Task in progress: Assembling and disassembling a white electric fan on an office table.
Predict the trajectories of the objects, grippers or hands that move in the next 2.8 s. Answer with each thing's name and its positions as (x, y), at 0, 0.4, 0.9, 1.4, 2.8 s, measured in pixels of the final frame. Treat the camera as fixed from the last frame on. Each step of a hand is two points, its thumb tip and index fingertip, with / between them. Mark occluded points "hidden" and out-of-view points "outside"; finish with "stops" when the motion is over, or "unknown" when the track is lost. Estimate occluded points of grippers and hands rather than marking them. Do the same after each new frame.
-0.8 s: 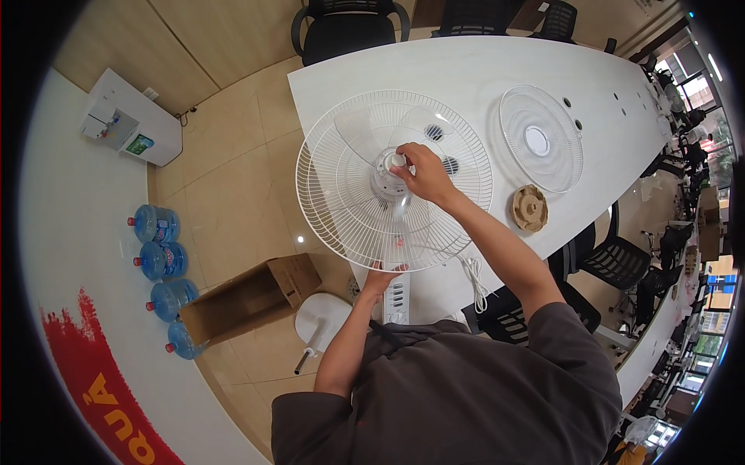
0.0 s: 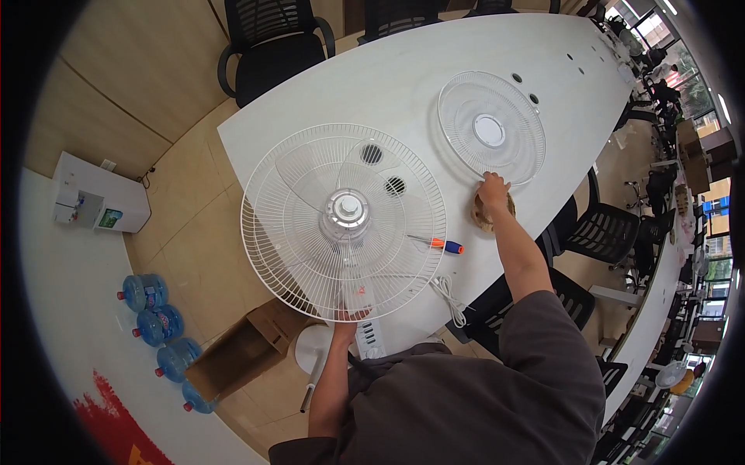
white round front fan grille: (490, 129) (505, 116) (531, 115) (568, 75) (531, 126)
left hand: (367, 306)/(356, 295) (368, 305)/(358, 292) (368, 301)/(361, 287) (368, 297)/(360, 283) (375, 299)/(363, 280)
right hand: (481, 184)/(485, 179) (528, 137)/(531, 133) (584, 91)/(581, 90) (701, 68)/(693, 55) (564, 101)/(569, 97)

